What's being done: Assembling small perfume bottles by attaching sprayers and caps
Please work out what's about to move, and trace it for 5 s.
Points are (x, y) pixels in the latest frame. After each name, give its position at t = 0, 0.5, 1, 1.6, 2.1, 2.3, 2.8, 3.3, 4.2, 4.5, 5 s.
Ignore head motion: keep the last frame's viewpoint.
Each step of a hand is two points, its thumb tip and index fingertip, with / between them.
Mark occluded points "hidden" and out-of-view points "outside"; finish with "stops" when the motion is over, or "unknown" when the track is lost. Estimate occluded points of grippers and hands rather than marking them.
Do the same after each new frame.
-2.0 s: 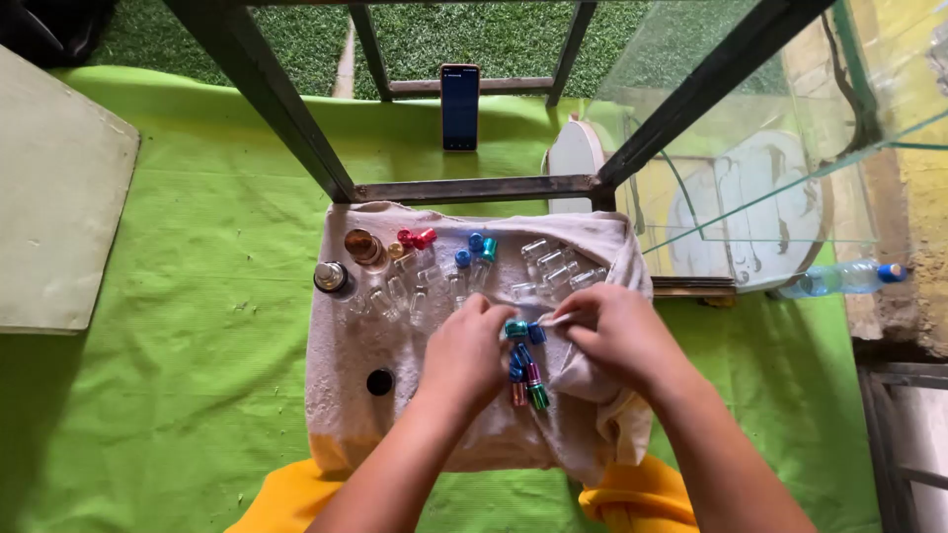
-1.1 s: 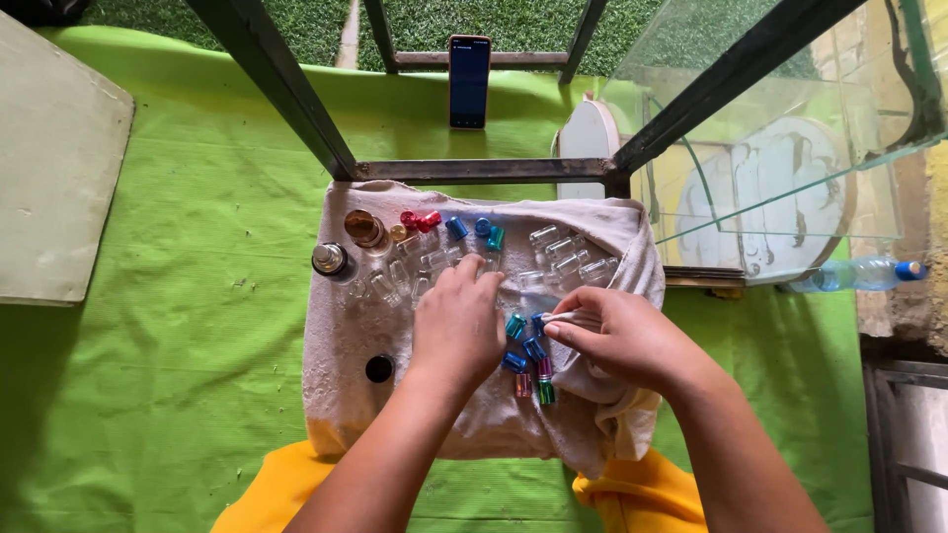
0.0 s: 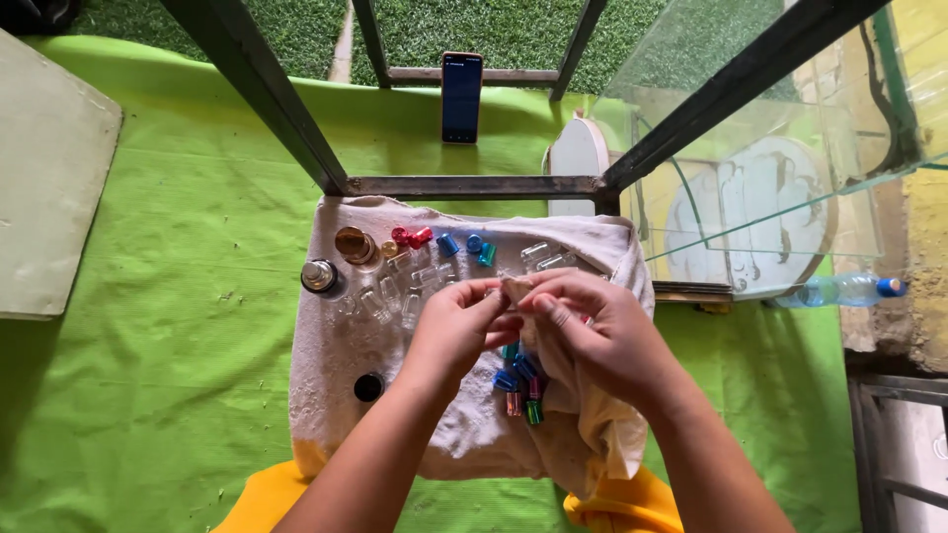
pale pink cloth: (496, 355) (495, 358) (495, 363) (549, 361) (545, 355) (543, 356) (543, 360) (550, 362) (584, 401) (591, 396) (582, 396)
small clear glass bottle: (501, 296) (520, 301) hidden hidden (543, 304) hidden hidden hidden (581, 314) (596, 315) (588, 323)
left hand: (509, 290)/(511, 287) (521, 276)/(521, 290) (532, 294)/(527, 288) (556, 308)/(554, 316) (538, 287)/(543, 288) (524, 277)/(526, 326) (532, 274)/(517, 321) (562, 249)/(575, 275) (595, 325)/(562, 313) (601, 323)/(578, 304) (592, 328)/(578, 313)
right hand: (540, 293)/(525, 305) (536, 305)/(532, 309) (537, 290)/(519, 285) (572, 281)/(559, 321) (574, 266)/(577, 258) (536, 291)/(536, 284) (558, 275)/(557, 327) (572, 264)/(580, 325) (584, 276)/(579, 315) (604, 286)/(596, 321) (587, 277)/(577, 321)

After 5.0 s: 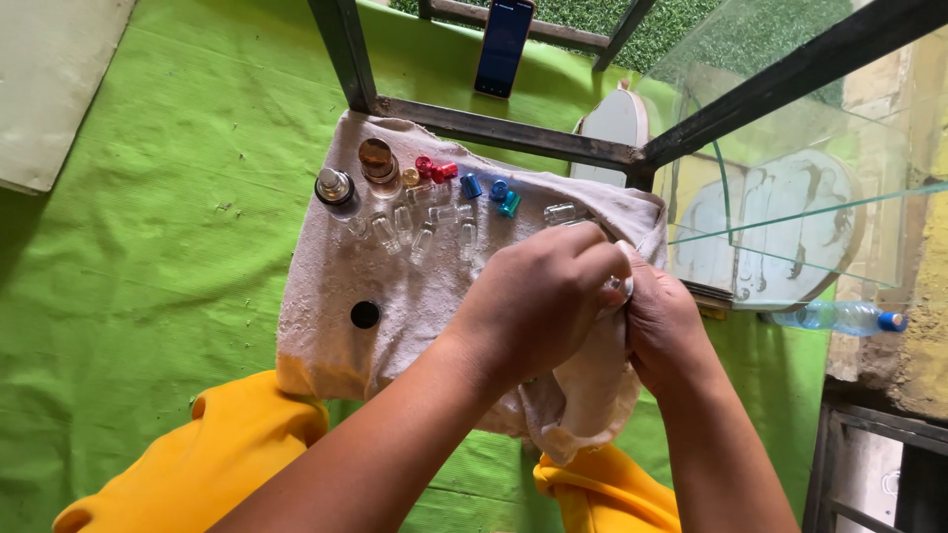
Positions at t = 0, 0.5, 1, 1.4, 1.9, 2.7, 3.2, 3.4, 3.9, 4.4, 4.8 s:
pale pink cloth: (585, 363) (573, 358) (576, 362) (562, 333) (580, 345) (486, 301) stops
small clear glass bottle: (613, 287) (611, 291) (608, 294) (587, 264) (579, 291) hidden hidden hidden hidden hidden hidden
left hand: (617, 292)/(607, 274) (600, 269)/(601, 304) (620, 276)/(604, 306) (601, 247)/(598, 231) (586, 312)/(601, 275) (454, 232)/(485, 223) (404, 206)/(433, 204) (418, 221)/(429, 220) (437, 193)/(439, 179) (419, 166)/(415, 150) (431, 174)/(421, 163)
right hand: (616, 244)/(597, 287) (647, 244)/(638, 307) (632, 243)/(636, 297) (648, 262)/(666, 273) (622, 284)/(619, 270) (650, 288)/(656, 305) (621, 308)/(618, 289) (585, 302)/(590, 273) (532, 324)/(548, 254) (541, 315)/(544, 263) (544, 313)/(545, 278)

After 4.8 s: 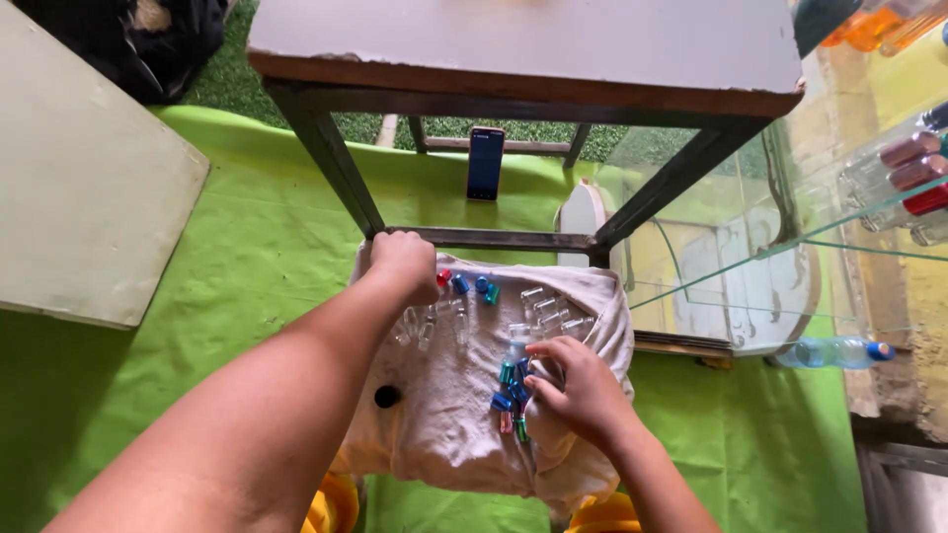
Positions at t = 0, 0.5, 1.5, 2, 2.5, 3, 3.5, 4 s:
pale pink cloth: (486, 378) (486, 378) (482, 378) (484, 377) (479, 396) (476, 397) (482, 387) (476, 380)
red metallic cap: hidden hidden hidden (460, 292) (486, 526) (516, 462) (517, 426) (524, 431)
left hand: (427, 284)/(420, 276) (428, 284)/(431, 279) (437, 306)/(429, 280) (466, 307)/(465, 298) (484, 509)/(499, 522) (511, 455)/(521, 442) (511, 400)/(518, 414) (525, 399)/(528, 403)
right hand: (527, 382)/(526, 353) (525, 400)/(525, 371) (530, 392)/(537, 342) (561, 400)/(559, 389) (597, 498)/(585, 464) (538, 474)/(541, 487) (566, 427)/(554, 424) (549, 405)/(548, 390)

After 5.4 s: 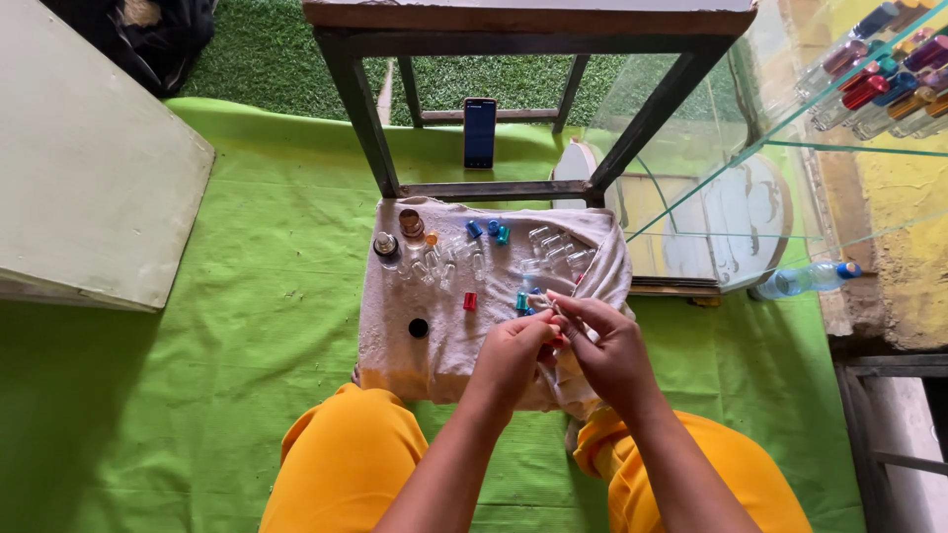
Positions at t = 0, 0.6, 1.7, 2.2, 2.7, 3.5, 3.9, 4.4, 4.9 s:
red metallic cap: (552, 332) (524, 322) (532, 327) (525, 327) (532, 325) stops
left hand: (560, 328)/(565, 309) (512, 296)/(537, 310) (529, 301)/(529, 324) (518, 296)/(523, 320) (527, 303)/(534, 328) (529, 305)/(533, 330) (526, 300)/(532, 326) (535, 307)/(529, 309) (535, 316)/(535, 320)
right hand: (550, 316)/(545, 296) (551, 316)/(549, 314) (540, 326)/(538, 321) stops

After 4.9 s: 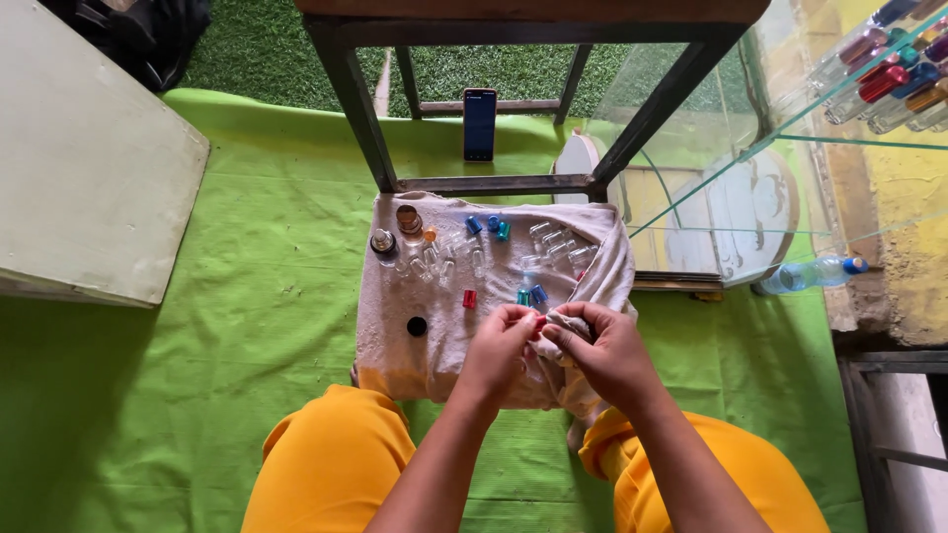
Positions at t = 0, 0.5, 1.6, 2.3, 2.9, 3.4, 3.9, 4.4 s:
red metallic cap: (539, 321) (503, 320) (548, 328) (553, 328) (561, 331) (538, 315) (542, 319) (550, 321)
left hand: (537, 315)/(537, 319) (488, 292)/(511, 334) (525, 312)/(519, 305) (539, 318)/(525, 301) (546, 314)/(537, 307) (525, 303)/(519, 303) (529, 306)/(523, 303) (544, 311)/(539, 308)
right hand: (544, 329)/(547, 321) (571, 318)/(572, 274) (545, 338)/(546, 321) (544, 340)/(542, 322) (568, 299)/(560, 357) (540, 320)/(539, 302) (556, 307)/(539, 319) (558, 310)/(553, 328)

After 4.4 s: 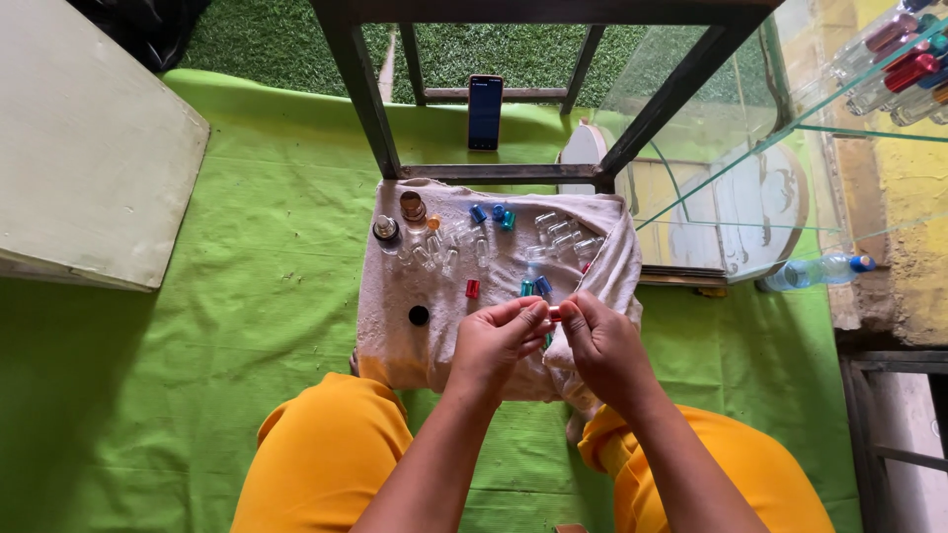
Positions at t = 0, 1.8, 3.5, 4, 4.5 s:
pale pink cloth: (498, 286) (498, 286) hidden (542, 268) (511, 282)
small clear glass bottle: (542, 314) outside hidden hidden hidden
red metallic cap: (555, 314) outside hidden hidden hidden
left hand: (549, 304)/(544, 301) outside outside (456, 157)/(488, 185) (432, 277)/(456, 263)

